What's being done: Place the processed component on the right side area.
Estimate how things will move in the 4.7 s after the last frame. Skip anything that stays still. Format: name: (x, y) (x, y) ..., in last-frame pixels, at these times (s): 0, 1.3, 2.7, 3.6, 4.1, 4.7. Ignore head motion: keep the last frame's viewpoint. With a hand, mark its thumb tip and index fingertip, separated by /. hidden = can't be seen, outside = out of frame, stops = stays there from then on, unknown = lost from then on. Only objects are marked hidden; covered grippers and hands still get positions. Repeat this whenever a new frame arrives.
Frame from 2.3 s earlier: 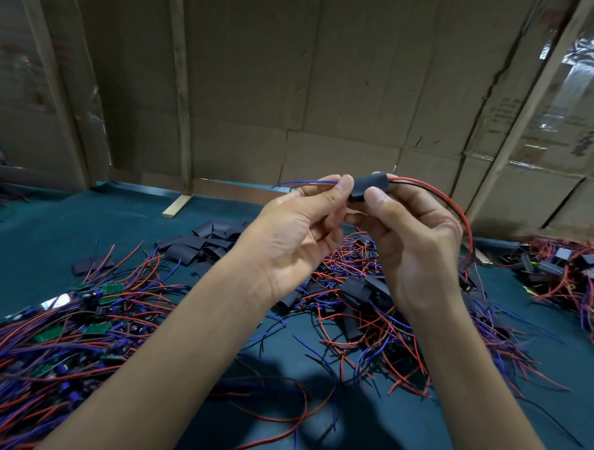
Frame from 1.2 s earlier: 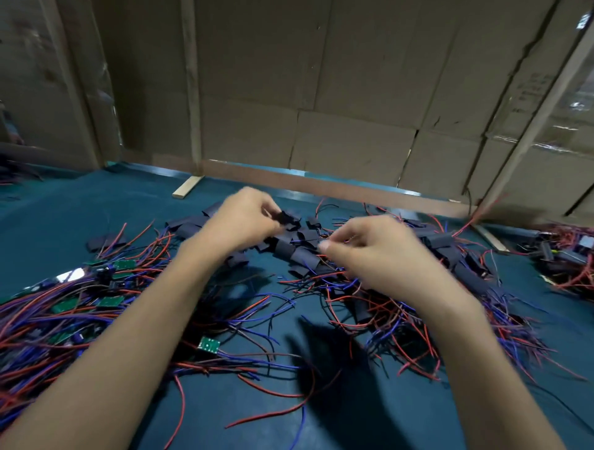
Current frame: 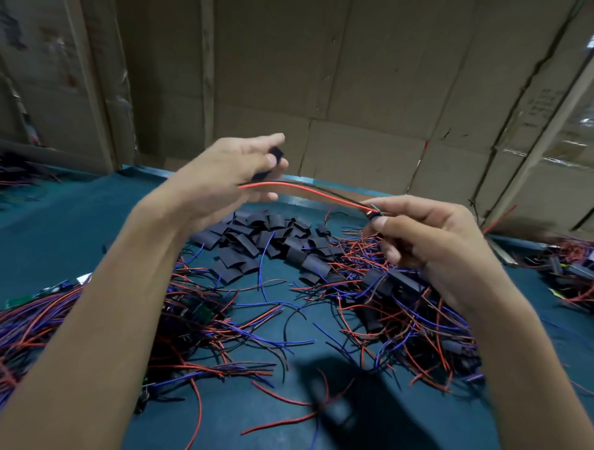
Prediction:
black sleeve: (269, 162) (311, 191) (337, 216) (352, 219) (402, 195) (406, 263)
green circuit board with wires: (374, 214) (448, 205) (364, 218) (368, 220) (402, 195) (406, 263)
left hand: (273, 161)/(291, 146) (303, 214)/(317, 179) (335, 228)/(367, 183) (354, 230)/(390, 178) (314, 199)/(310, 167) (278, 217)/(263, 216)
right hand: (375, 226)/(362, 209) (445, 191)/(431, 199) (371, 232)/(372, 216) (372, 226)/(374, 218) (421, 206)/(434, 199) (415, 221)/(421, 221)

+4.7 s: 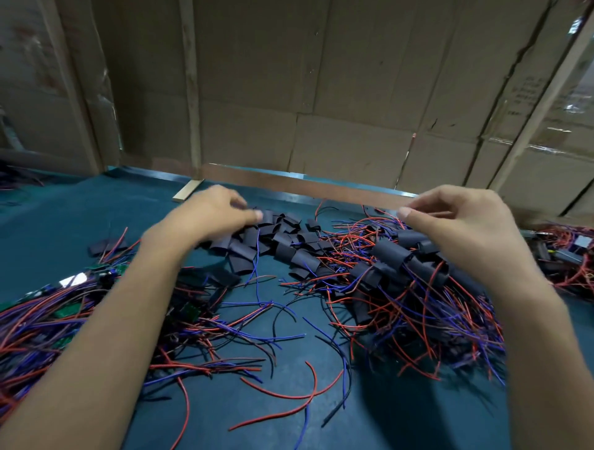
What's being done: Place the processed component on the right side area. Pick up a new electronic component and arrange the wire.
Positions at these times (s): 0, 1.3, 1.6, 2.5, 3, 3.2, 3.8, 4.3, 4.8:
black sleeve: hidden (357, 217) (348, 226) hidden hidden (326, 249) (374, 210) (391, 189) (361, 197)
green circuit board with wires: hidden (243, 276) (261, 236) (269, 259) (201, 199) (208, 143) (252, 140) (279, 193) (300, 212)
left hand: (264, 213)/(249, 212) (247, 279)/(252, 268) (288, 228)/(293, 204) (286, 286)/(277, 268) (222, 208)/(216, 208) (223, 151)/(219, 161) (254, 135)/(253, 140) (281, 192)/(308, 199) (311, 212)/(313, 223)
right hand: (398, 212)/(404, 211) (340, 236)/(345, 199) (335, 236)/(333, 215) (291, 240)/(287, 247) (283, 274)/(279, 261) (304, 264)/(304, 239) (354, 218)/(354, 187) (374, 180)/(373, 168) (362, 191)/(342, 190)

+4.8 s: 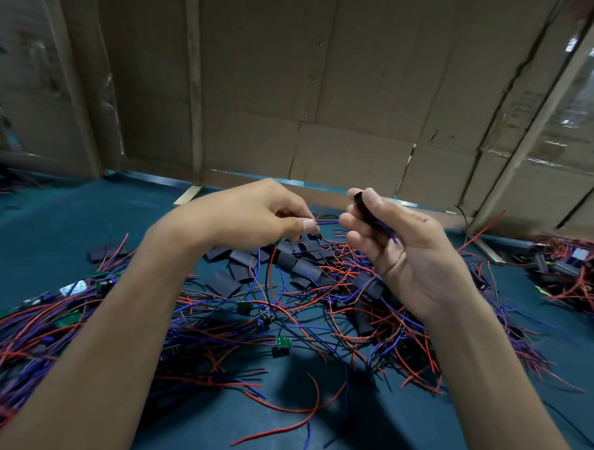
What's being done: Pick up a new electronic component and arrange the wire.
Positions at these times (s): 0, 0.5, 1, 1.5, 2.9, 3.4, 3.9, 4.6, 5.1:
black sleeve: (368, 211) (417, 198) (402, 201) (400, 191) (394, 194) (389, 199) (412, 204) (424, 187) (409, 208)
green circuit board with wires: (306, 224) (310, 182) (275, 243) (278, 239) (279, 247) (273, 241) (336, 228) (333, 219) (313, 213)
left hand: (317, 224)/(318, 235) (336, 183)/(335, 203) (347, 159)/(354, 197) (345, 174)/(346, 208) (354, 166)/(340, 213) (352, 176)/(335, 215) (359, 238)/(353, 206) (331, 226)/(338, 228) (309, 214)/(324, 209)
right hand: (370, 205)/(349, 203) (404, 194)/(391, 179) (385, 201)/(379, 174) (398, 186)/(375, 170) (387, 189)/(371, 172) (380, 197)/(368, 177) (386, 203)/(382, 191) (412, 190)/(408, 172) (390, 220)/(392, 186)

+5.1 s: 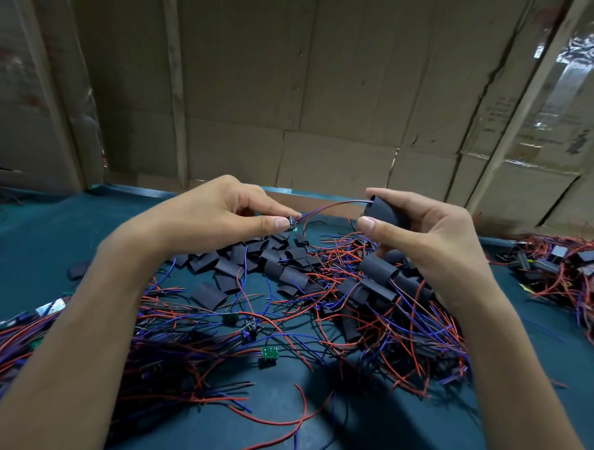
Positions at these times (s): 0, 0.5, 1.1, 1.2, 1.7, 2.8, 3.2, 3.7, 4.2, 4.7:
black sleeve: (385, 214) (372, 227) (352, 232) (343, 237) (337, 235) (329, 243) (448, 207) (440, 239) (433, 266) (433, 266)
green circuit board with wires: (291, 223) (282, 217) (281, 215) (294, 222) (320, 221) (311, 238) (441, 205) (437, 238) (433, 266) (433, 266)
left hand: (287, 224)/(303, 218) (285, 215)/(299, 210) (281, 211)/(289, 219) (300, 218)/(299, 227) (312, 228)/(314, 219) (307, 236)/(309, 227) (240, 243)/(232, 235) (251, 271)/(222, 283) (233, 281)/(219, 284) (299, 238)/(305, 209)
right hand: (367, 227)/(369, 193) (350, 245)/(356, 204) (333, 248)/(341, 224) (323, 252)/(332, 226) (317, 249)/(326, 216) (313, 252)/(313, 223) (420, 207)/(427, 189) (391, 230)/(395, 213) (288, 275)/(286, 267) (303, 228)/(287, 230)

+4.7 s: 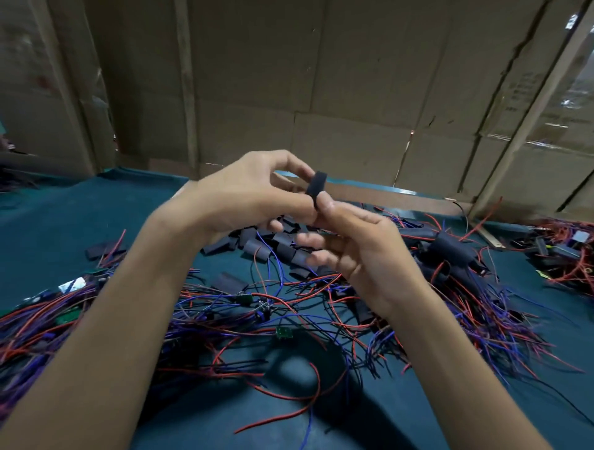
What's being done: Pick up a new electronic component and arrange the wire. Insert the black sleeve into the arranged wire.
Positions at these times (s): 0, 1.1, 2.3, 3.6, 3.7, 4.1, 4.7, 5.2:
black sleeve: (316, 187) (457, 156) (400, 279) (342, 327) (337, 331) (345, 323) (339, 332) (342, 328)
green circuit board with wires: (284, 333) (289, 311) (273, 205) (235, 253) (233, 255) (222, 259) (224, 255) (227, 257)
left hand: (315, 217)/(321, 189) (276, 307)/(284, 304) (276, 187)/(284, 197) (225, 233)/(254, 223) (223, 236)/(250, 226) (216, 243)/(239, 235) (219, 244)/(242, 233) (220, 245)/(242, 235)
right hand: (319, 207)/(302, 210) (452, 149)/(450, 151) (392, 290)/(404, 281) (338, 336)/(337, 317) (327, 346)/(334, 315) (341, 343)/(347, 303) (335, 358)/(341, 309) (334, 350)/(345, 304)

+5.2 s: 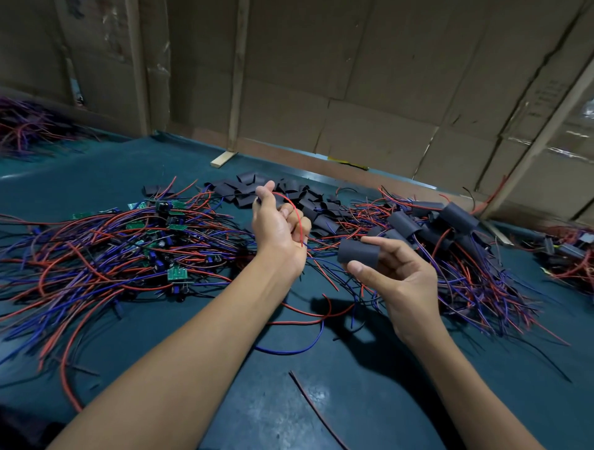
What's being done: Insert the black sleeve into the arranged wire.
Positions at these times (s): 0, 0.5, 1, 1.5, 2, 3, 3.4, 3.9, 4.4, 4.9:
black sleeve: (358, 253) (354, 252) (387, 237) (385, 236) (375, 242) (390, 236) (388, 237) (379, 240) (393, 235) (390, 236)
green circuit board with wires: (269, 193) (283, 193) (346, 208) (361, 227) (354, 233) (368, 230) (363, 232) (362, 234) (376, 230) (376, 231)
left hand: (263, 187)/(280, 183) (276, 186)/(295, 182) (344, 205)/(358, 202) (363, 225)/(366, 232) (360, 233)/(360, 240) (368, 239)/(370, 233) (364, 232)/(370, 233) (364, 236)/(364, 243) (378, 229)/(372, 232) (378, 228)/(364, 235)
right hand: (351, 264)/(362, 239) (346, 263)/(359, 240) (383, 244)/(394, 226) (385, 247)/(391, 226) (370, 252)/(386, 230) (386, 248)/(400, 227) (379, 247)/(396, 226) (377, 249)/(390, 232) (402, 240)/(395, 237) (400, 237)/(396, 234)

